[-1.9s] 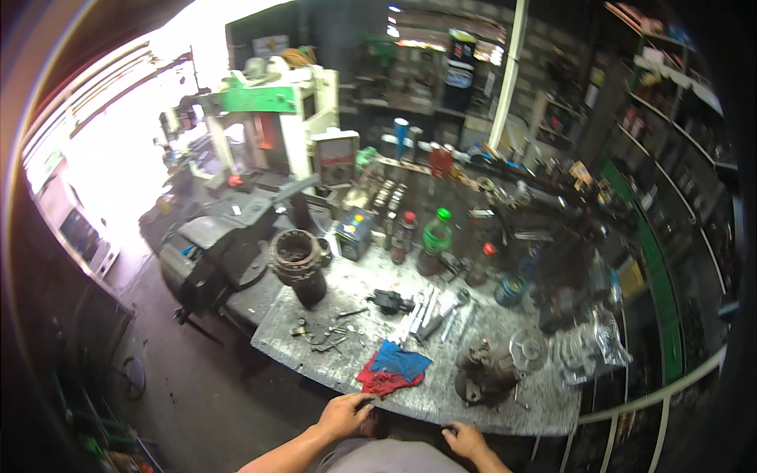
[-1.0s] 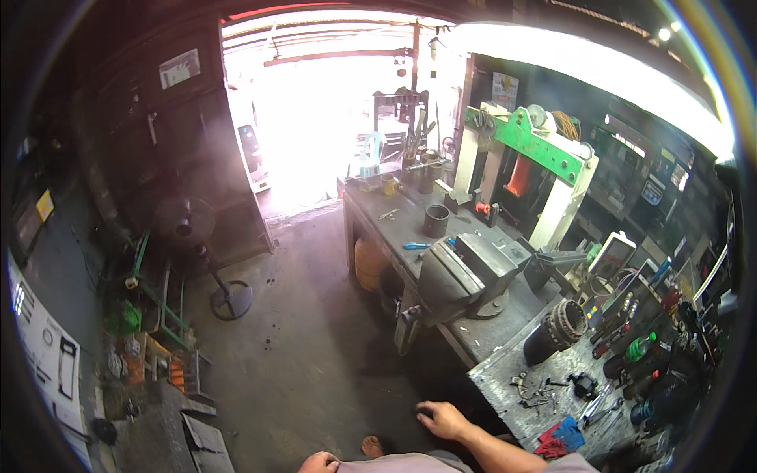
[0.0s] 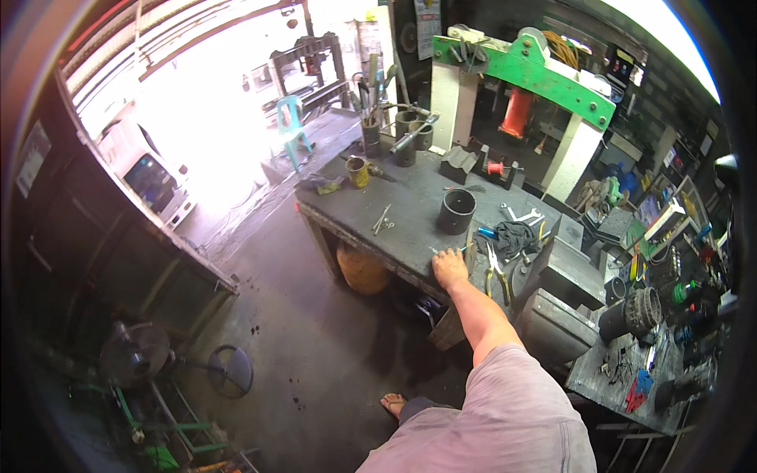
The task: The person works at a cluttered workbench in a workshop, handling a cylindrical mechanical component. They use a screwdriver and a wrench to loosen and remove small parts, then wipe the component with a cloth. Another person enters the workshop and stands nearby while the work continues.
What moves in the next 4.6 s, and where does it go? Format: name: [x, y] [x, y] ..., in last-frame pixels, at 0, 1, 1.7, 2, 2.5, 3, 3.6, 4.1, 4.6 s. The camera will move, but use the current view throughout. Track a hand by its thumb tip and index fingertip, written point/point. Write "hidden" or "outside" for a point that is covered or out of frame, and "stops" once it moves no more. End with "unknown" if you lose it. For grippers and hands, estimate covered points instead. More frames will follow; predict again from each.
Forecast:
blue-handled screwdriver: [487, 233] hidden [455, 334] [525, 458] [672, 426] hidden hidden hidden hidden
right hand: [436, 264]/[437, 262] [486, 237]/[489, 231] [455, 325]/[454, 315] [512, 458]/[515, 446] [675, 426]/[681, 416] unknown

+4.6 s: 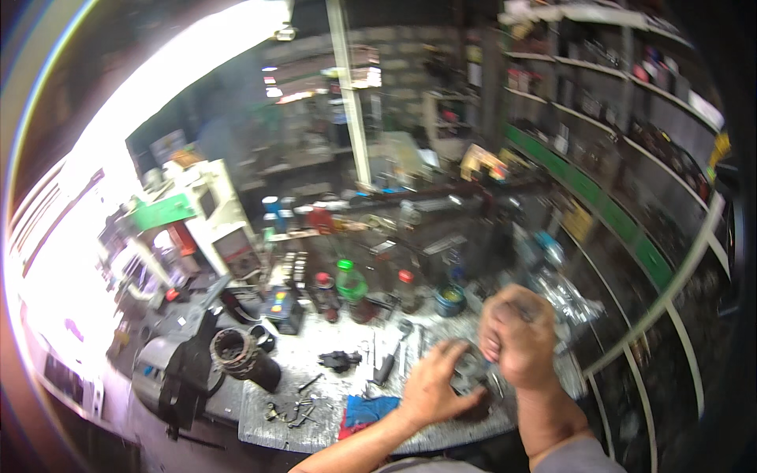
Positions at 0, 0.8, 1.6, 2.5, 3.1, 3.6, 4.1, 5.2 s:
blue-handled screwdriver: [506, 342] [499, 376] [494, 357] [507, 346] [502, 344] [506, 352] [500, 350] [543, 356]
metal starter motor housing: [468, 385] [461, 381] [470, 389] [459, 398] [459, 404] [460, 407] [459, 406] [455, 379]
left hand: [479, 388]/[465, 341] [477, 380]/[464, 337] [485, 375]/[483, 340] [480, 367]/[475, 350] [483, 367]/[476, 358] [491, 368]/[480, 356] [482, 368]/[471, 358] [390, 362]/[382, 358]
right hand: [493, 306]/[496, 330] [578, 330]/[568, 340] [507, 361]/[484, 342] [510, 351]/[512, 317] [504, 347]/[504, 310] [515, 350]/[501, 333] [496, 336]/[490, 295] [607, 333]/[575, 324]

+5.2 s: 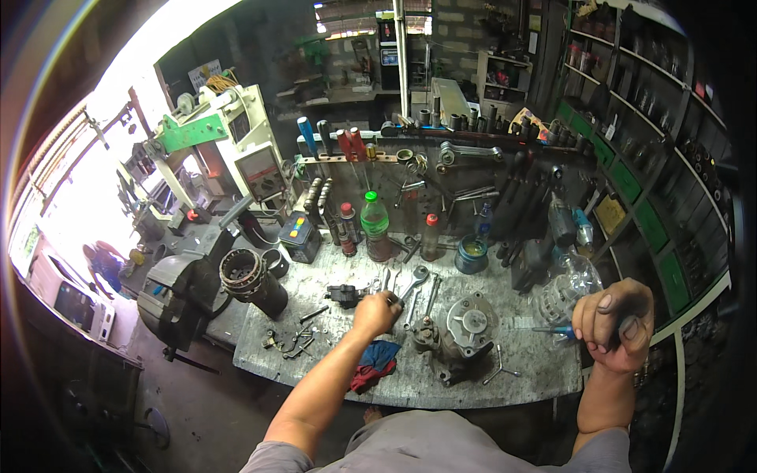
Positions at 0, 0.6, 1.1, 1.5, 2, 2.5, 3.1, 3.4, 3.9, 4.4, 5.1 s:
blue-handled screwdriver: [561, 331] [525, 287] [494, 274] [496, 270] [487, 258] [502, 284] [486, 278] [482, 260] [488, 269] [487, 259] [491, 259]
left hand: [398, 306]/[391, 301] [433, 286]/[436, 276] [456, 308]/[460, 297] [483, 341]/[451, 287] [482, 345]/[456, 291] [464, 299]/[466, 269] [478, 291]/[484, 263] [474, 281]/[467, 266] [478, 285]/[481, 265] [479, 278]/[471, 258] [478, 282]/[471, 254]
right hand: [632, 326]/[601, 304] [568, 226]/[541, 230] [489, 201]/[474, 220] [510, 216]/[496, 244] [489, 224]/[458, 189] [492, 240]/[445, 226] [476, 274]/[469, 234] [491, 265]/[465, 235] [507, 275]/[481, 248] [507, 246]/[496, 214] [511, 248]/[506, 215]

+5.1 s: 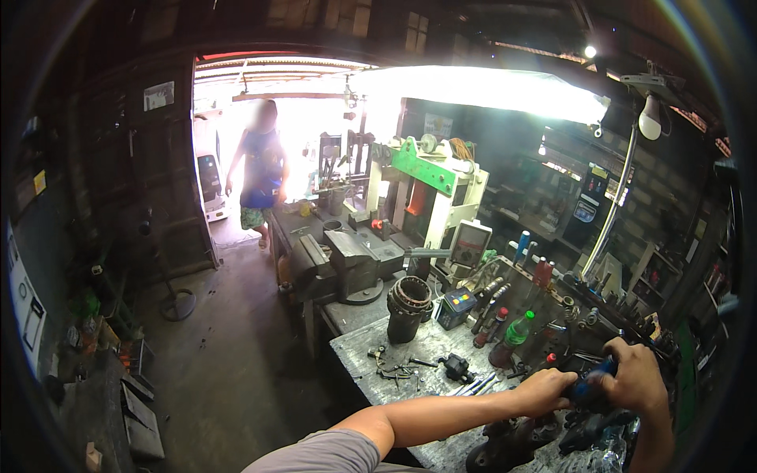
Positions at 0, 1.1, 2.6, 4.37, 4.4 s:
left hand: [563, 404]/[571, 384] [552, 413]/[555, 403] [390, 425]/[384, 422] [398, 431]/[396, 427] [398, 431]/[395, 427]
right hand: [603, 380]/[611, 360] [611, 376]/[617, 358] [550, 461]/[561, 447] [531, 461]/[553, 448] [530, 460]/[553, 447]

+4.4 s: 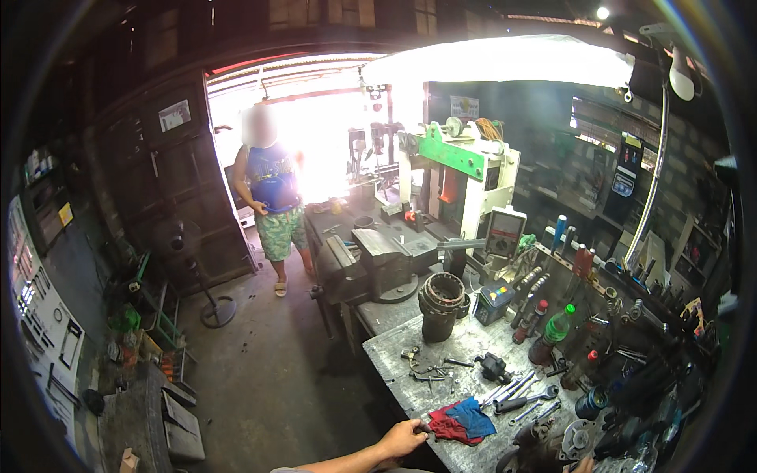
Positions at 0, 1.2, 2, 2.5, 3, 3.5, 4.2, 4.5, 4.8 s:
left hand: [428, 435]/[427, 431] [424, 436]/[424, 431] [425, 433]/[422, 428] [451, 461]/[470, 433] [493, 462]/[520, 420] [507, 463]/[537, 418] stops
right hand: [561, 468]/[586, 453] outside/[576, 458] outside/[574, 459] outside/[570, 461] outside/[567, 468] outside/[576, 458] outside/[573, 458] outside/[571, 458] outside/[567, 460]

